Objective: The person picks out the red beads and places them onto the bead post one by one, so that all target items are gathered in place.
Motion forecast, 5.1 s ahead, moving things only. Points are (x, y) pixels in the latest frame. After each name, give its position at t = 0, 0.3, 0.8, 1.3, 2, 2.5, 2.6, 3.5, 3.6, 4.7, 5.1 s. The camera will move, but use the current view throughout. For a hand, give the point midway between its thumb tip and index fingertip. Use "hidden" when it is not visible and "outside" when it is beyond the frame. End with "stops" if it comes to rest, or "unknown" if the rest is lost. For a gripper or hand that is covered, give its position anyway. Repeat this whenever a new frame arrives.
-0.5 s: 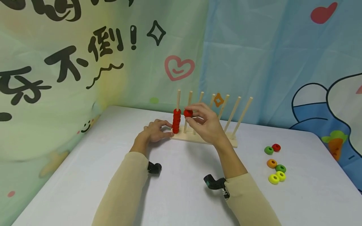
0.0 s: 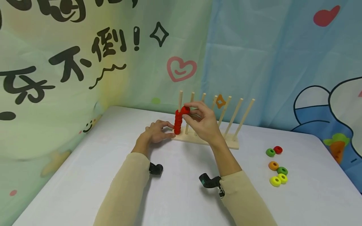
red wooden bead: (186, 110) (184, 105) (184, 95) (181, 91) (179, 109) stops
right hand: (188, 111) (186, 106) (186, 97) (184, 93) (185, 92) (191, 97) (191, 99) (201, 120) (204, 124) (237, 134) (251, 135)

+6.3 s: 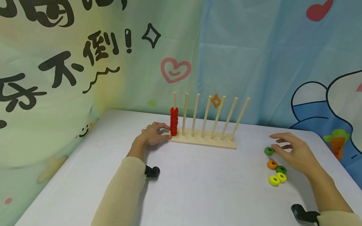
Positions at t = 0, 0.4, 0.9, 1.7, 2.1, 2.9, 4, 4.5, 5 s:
red wooden bead: (275, 148) (275, 148) (276, 149) (281, 155) (284, 150) (275, 142) (246, 135) (237, 135) (220, 130)
right hand: (272, 142) (274, 145) (276, 149) (281, 155) (280, 148) (271, 143) (247, 136) (238, 135) (219, 131)

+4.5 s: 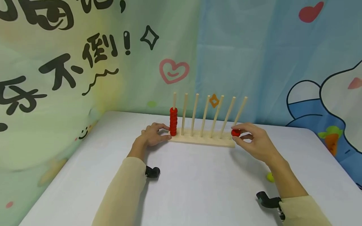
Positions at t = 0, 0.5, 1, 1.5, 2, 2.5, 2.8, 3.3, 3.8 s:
red wooden bead: (236, 132) (219, 128) (203, 124) (194, 120) (182, 117) (176, 108) (174, 100) (175, 94) (173, 100)
right hand: (236, 133) (218, 130) (203, 126) (194, 122) (184, 119) (179, 110) (177, 101) (178, 96) (176, 94)

